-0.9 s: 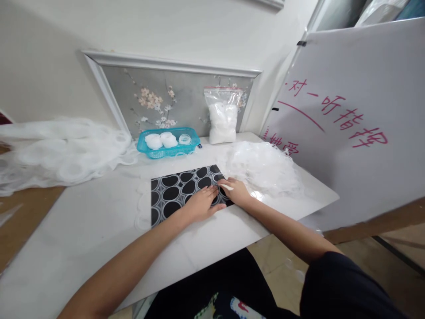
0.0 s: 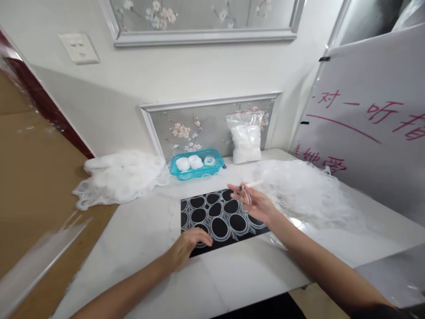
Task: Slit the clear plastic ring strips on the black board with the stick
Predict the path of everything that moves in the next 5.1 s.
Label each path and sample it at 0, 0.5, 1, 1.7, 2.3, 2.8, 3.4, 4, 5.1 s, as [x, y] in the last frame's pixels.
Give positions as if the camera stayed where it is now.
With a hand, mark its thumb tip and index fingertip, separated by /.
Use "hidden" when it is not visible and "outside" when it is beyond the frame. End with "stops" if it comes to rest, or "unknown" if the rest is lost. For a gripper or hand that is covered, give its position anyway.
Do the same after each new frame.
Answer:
white stick tool: [251, 184] [239, 203] [239, 208] [237, 209] [241, 208] [241, 211] [196, 222] [198, 222] [205, 226]
left hand: [193, 239]/[213, 248] [184, 249]/[208, 268] [194, 244]/[209, 266] [196, 244]/[207, 264] [196, 246]/[202, 259] [211, 278]/[194, 285] [182, 275]/[184, 258] [187, 277]/[188, 257] [192, 275]/[190, 253]
right hand: [242, 187]/[237, 190] [229, 211]/[228, 217] [225, 217]/[225, 221] [223, 221]/[223, 226] [225, 219]/[225, 224] [223, 221]/[224, 225] [183, 243]/[184, 244] [185, 246]/[188, 246] [190, 247]/[188, 249]

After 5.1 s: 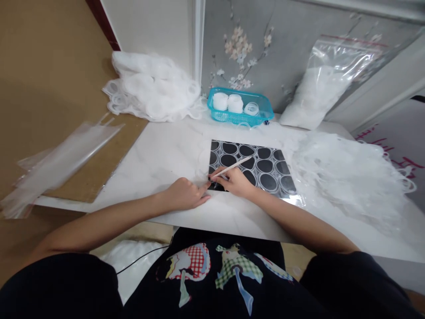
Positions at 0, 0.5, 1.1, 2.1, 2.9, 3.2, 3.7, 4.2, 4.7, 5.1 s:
white stick tool: [232, 167] [232, 173] hidden [253, 167] [237, 185] [298, 138] [273, 168] [272, 177] [311, 124] [284, 179]
left hand: [209, 198]/[207, 183] [210, 195]/[209, 186] [207, 195]/[210, 184] [224, 194]/[223, 182] [223, 194]/[223, 183] [224, 193]/[226, 184] [245, 204]/[240, 183] [244, 203]/[242, 183] [245, 206]/[241, 183] [264, 214]/[256, 195]
right hand: [213, 178]/[210, 179] [214, 179]/[210, 180] [223, 134]/[218, 134] [233, 177]/[230, 179] [237, 173]/[232, 171] [269, 141]/[265, 144] [251, 178]/[249, 179] [251, 182]/[245, 182] [285, 133]/[279, 134] [276, 180]/[272, 183]

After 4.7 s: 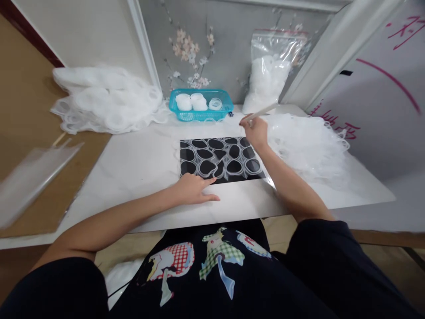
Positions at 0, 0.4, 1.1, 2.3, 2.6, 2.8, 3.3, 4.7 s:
white stick tool: [260, 112] [248, 165] [249, 165] [288, 151] [265, 163] [265, 162] [264, 162] [326, 131]
clear plastic ring sheet: [215, 159] [215, 159] [215, 159] [215, 159] [215, 159] [215, 159] [215, 159] [205, 148]
left hand: [218, 199]/[214, 178] [235, 201]/[228, 186] [239, 198]/[231, 183] [255, 201]/[248, 182] [261, 199]/[252, 182] [262, 199]/[250, 182] [261, 198]/[252, 181] [208, 138]/[206, 127]
right hand: [242, 124]/[238, 126] [240, 168]/[239, 171] [239, 169]/[237, 172] [260, 161]/[262, 169] [257, 165]/[256, 170] [258, 166]/[255, 170] [258, 165]/[257, 171] [306, 120]/[306, 126]

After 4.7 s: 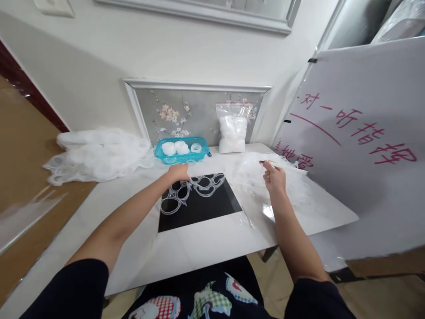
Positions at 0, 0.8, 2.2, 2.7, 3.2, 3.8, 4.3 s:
white stick tool: [280, 168] [321, 172] hidden [172, 175] [193, 181] [182, 181] hidden
clear plastic ring sheet: [189, 189] [246, 167] hidden hidden hidden hidden hidden
bunch of clear plastic rings: hidden hidden [179, 177] [178, 175] [185, 163] [189, 172] [170, 175]
left hand: [191, 180]/[190, 170] [242, 168]/[240, 162] [183, 172]/[182, 174] [182, 166]/[180, 170] [186, 179]/[192, 185] [187, 195]/[193, 197] [167, 195]/[177, 202]
right hand: [263, 161]/[267, 164] [295, 156]/[294, 156] [190, 163]/[187, 166] [184, 161]/[182, 162] [221, 125]/[189, 135] [243, 117]/[187, 129] [251, 130]/[197, 132]

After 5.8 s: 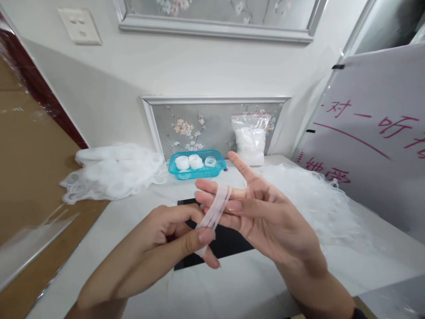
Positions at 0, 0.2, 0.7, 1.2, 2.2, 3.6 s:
bunch of clear plastic rings: [213, 215] [212, 216] [211, 211] [210, 212] [204, 206] [201, 214]
left hand: [218, 234]/[214, 254] [218, 231]/[215, 251] [217, 229]/[212, 243] [216, 222]/[213, 238] [212, 209]/[212, 228] [212, 204]/[208, 215]
right hand: [228, 198]/[231, 152] [226, 198]/[231, 153] [225, 195]/[228, 153] [225, 190]/[228, 154] [210, 204]/[232, 147] [274, 159]/[283, 151]

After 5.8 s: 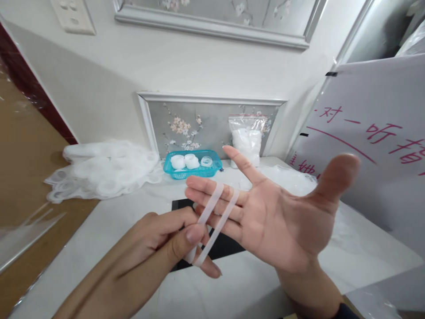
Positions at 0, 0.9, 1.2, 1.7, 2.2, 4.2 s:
bunch of clear plastic rings: [212, 222] [212, 224] [212, 224] [213, 224] [217, 220] [195, 216]
right hand: [353, 153]/[222, 144] [329, 151]/[215, 149] [328, 152]/[218, 148] [335, 150]/[217, 149] [334, 151]/[216, 150] [198, 264]/[222, 165]

